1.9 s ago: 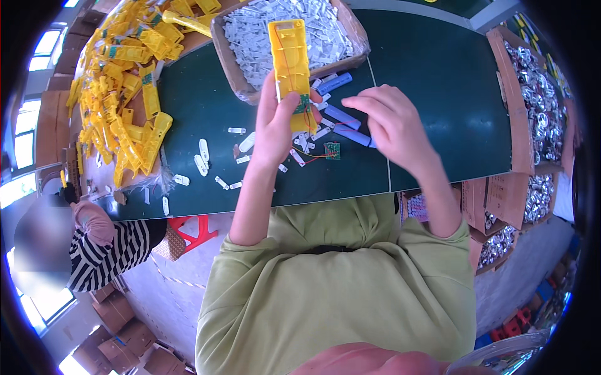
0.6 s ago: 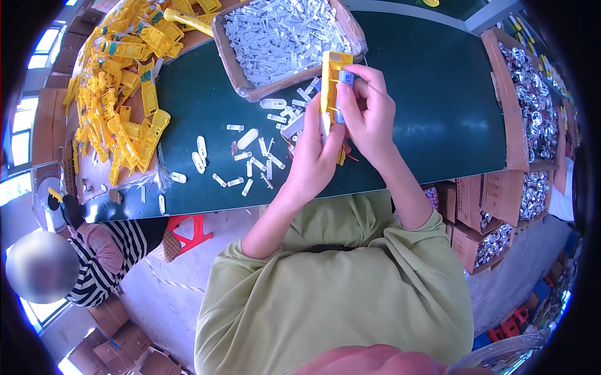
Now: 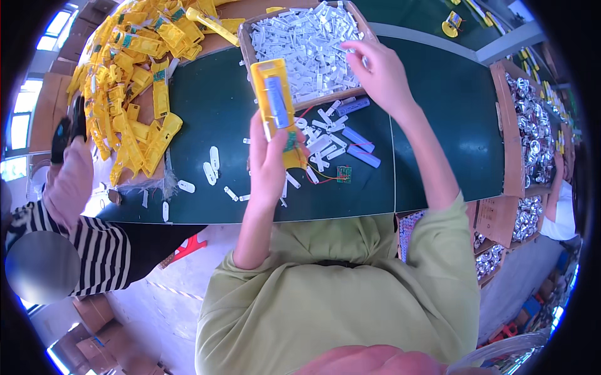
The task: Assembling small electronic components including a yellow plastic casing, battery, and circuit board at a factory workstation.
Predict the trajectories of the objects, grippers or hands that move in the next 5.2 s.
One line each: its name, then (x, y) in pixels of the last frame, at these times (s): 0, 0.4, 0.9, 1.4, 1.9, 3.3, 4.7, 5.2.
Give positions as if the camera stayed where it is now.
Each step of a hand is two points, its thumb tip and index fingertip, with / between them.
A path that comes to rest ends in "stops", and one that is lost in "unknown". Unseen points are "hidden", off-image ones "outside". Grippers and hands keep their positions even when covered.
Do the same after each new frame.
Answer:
yellow plastic casing with circuit board: (277, 111) (275, 115) (292, 119) (303, 121) (328, 138) (394, 51) (341, 31) (321, 35)
blue cylindrical battery: (276, 101) (275, 107) (293, 112) (305, 116) (331, 152) (402, 35) (357, 44) (338, 51)
small white plastic clip: hidden hidden hidden (331, 48) (386, 126) hidden hidden hidden
left hand: (287, 131)/(284, 107) (276, 135)/(273, 111) (290, 140)/(288, 112) (305, 147)/(299, 115) (326, 183)/(322, 135) (284, 76)/(277, 53) (313, 49)/(299, 31) (305, 45)/(298, 32)
right hand: (348, 63)/(343, 55) (331, 52)/(324, 51) (330, 38)/(325, 34) (341, 42)/(341, 41) (376, 134)/(392, 120) (400, 38)/(393, 11) (363, 54)/(325, 17) (349, 56)/(311, 21)

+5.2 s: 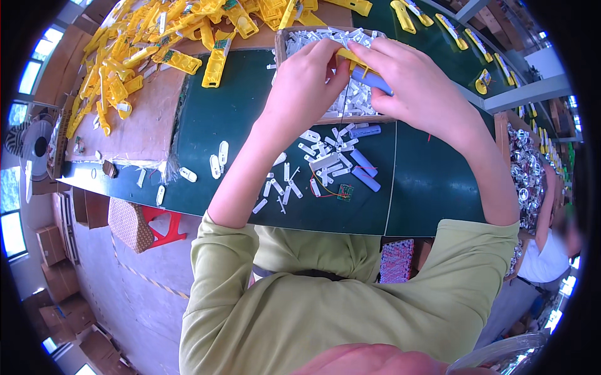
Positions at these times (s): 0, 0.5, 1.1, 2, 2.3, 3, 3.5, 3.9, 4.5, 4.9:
yellow plastic casing with circuit board: (362, 62) (384, 82) (391, 99) (374, 85) (351, 22) (360, 49) (353, 84) (344, 89) (345, 98) (369, 108)
blue cylindrical battery: (373, 80) (365, 75) (358, 88) (351, 80) (355, 74) (364, 58) (340, 85) (334, 92) (329, 92) (344, 91)
small white plastic clip: hidden (336, 56) hidden hidden hidden (342, 33) (317, 58) (317, 62) (317, 68) (317, 72)
left hand: (344, 66)/(341, 53) (336, 66)/(333, 52) (323, 85)/(333, 67) (313, 90)/(318, 83) (286, 35)/(306, 30) (304, 58)/(305, 42) (320, 62)/(312, 54) (313, 72)/(307, 65) (306, 74)/(302, 72) (313, 73)/(309, 74)
right hand: (381, 87)/(357, 47) (372, 84)/(353, 52) (366, 95)/(348, 73) (362, 91)/(350, 72) (386, 49)/(356, 14) (362, 68)/(351, 33) (343, 98)/(337, 54) (336, 101)/(329, 65) (330, 101)/(330, 76) (346, 98)/(333, 67)

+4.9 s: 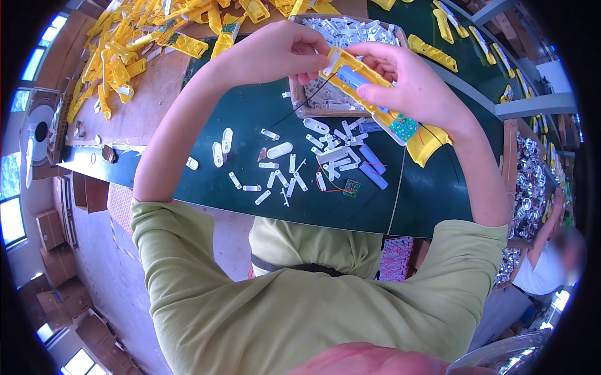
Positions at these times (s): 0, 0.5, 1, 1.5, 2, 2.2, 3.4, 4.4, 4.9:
yellow plastic casing with circuit board: (385, 105) (395, 145) (393, 161) (402, 161) (398, 166) (397, 175) (401, 176) (397, 169) (410, 190)
blue cylindrical battery: (360, 84) (348, 105) (334, 122) (368, 164) (366, 179) (363, 180) (357, 165) (372, 178) (392, 198)
small white plastic clip: (332, 62) (333, 72) (332, 89) (353, 105) hidden hidden hidden (326, 155) hidden
left hand: (327, 63)/(322, 64) (329, 84)/(334, 83) (330, 94)/(331, 101) (326, 123)/(347, 111) (327, 138)/(345, 114) (326, 141)/(348, 127) (347, 156)/(335, 139) (321, 189)/(330, 166) (324, 248)/(354, 195)
right hand: (362, 92)/(349, 59) (367, 117)/(349, 68) (365, 135)/(345, 86) (395, 179)/(367, 95) (387, 197)/(374, 100) (387, 198)/(366, 106) (383, 179)/(351, 121) (395, 172)/(348, 137) (380, 188)/(330, 152)

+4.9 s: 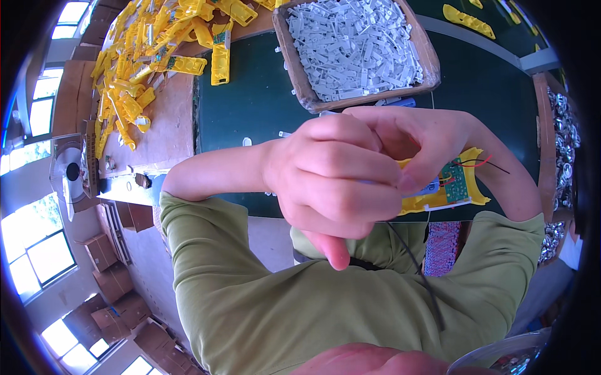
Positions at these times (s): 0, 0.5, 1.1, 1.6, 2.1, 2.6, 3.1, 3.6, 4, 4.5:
yellow plastic casing with circuit board: (432, 187) (438, 77) (470, 89) (476, 41) (467, 48) (525, 95) (527, 115) (482, 109) (463, 103) (429, 77)
blue cylindrical battery: (423, 187) (418, 80) (448, 7) (448, 7) (448, 7) (430, 2) (466, 95) (468, 101) stops
left hand: (329, 271)/(362, 207) (436, 112)/(439, 59) (461, 104)/(471, 77) (467, 68)/(468, 41) (480, 43)/(472, 44) (433, 6)/outside (459, 105)/(460, 88) (493, 127)/(488, 94) (462, 118)/(466, 97) (424, 82)/(434, 72)
right hand: (395, 192)/(337, 155) (450, 105)/(463, 63) (486, 118)/(492, 106) (516, 91)/(513, 81) (501, 80)/(499, 68) (530, 94)/(517, 84) (545, 110)/(533, 91) (500, 138)/(492, 126) (474, 123)/(478, 118) (430, 110)/(441, 117)

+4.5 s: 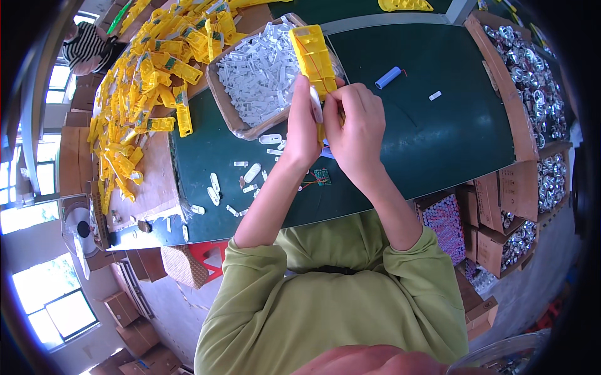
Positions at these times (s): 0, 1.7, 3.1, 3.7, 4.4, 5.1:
yellow plastic casing with circuit board: (316, 73) (324, 117) (313, 129) (321, 148) (320, 127) (404, 5)
blue cylindrical battery: (388, 78) (326, 106) (314, 134) (322, 154) (318, 114) outside
small white plastic clip: hidden hidden (314, 90) (294, 107) hidden hidden
left hand: (308, 80)/(325, 67) (330, 135)/(322, 95) (312, 161)/(300, 115) (310, 185)/(304, 135) (315, 145)/(304, 101) (192, 128)/(179, 127)
right hand: (328, 100)/(337, 101) (321, 91)/(323, 80) (325, 90)/(325, 79) (304, 108)/(309, 96) (302, 120)/(289, 84) outside

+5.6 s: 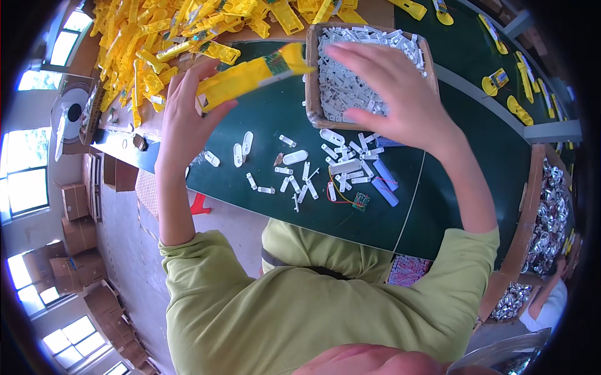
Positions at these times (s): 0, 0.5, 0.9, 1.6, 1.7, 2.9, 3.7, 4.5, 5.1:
yellow plastic casing with circuit board: (254, 75) (227, 127) (214, 66) (361, 130) (367, 133) (381, 149) (370, 130) (348, 108) (363, 120)
small wired white rectangular panel: hidden hidden (318, 246) (406, 131) (412, 124) (417, 113) (394, 74) (345, 53) (377, 77)
left hand: (231, 101)/(214, 66) (279, 208)/(279, 93) (246, 156)/(255, 74) (344, 172)/(347, 123) (350, 173)/(353, 125) (352, 171)/(358, 124) (348, 152)/(359, 108) (342, 136)/(332, 95) (344, 155)/(342, 105)
right hand: (356, 99)/(342, 52) (302, 206)/(310, 127) (319, 251)/(312, 207) (415, 114)/(389, 125) (431, 110)/(408, 121) (413, 169)/(390, 137) (366, 172)/(376, 165) (381, 167)/(381, 156) (397, 167)/(399, 158)

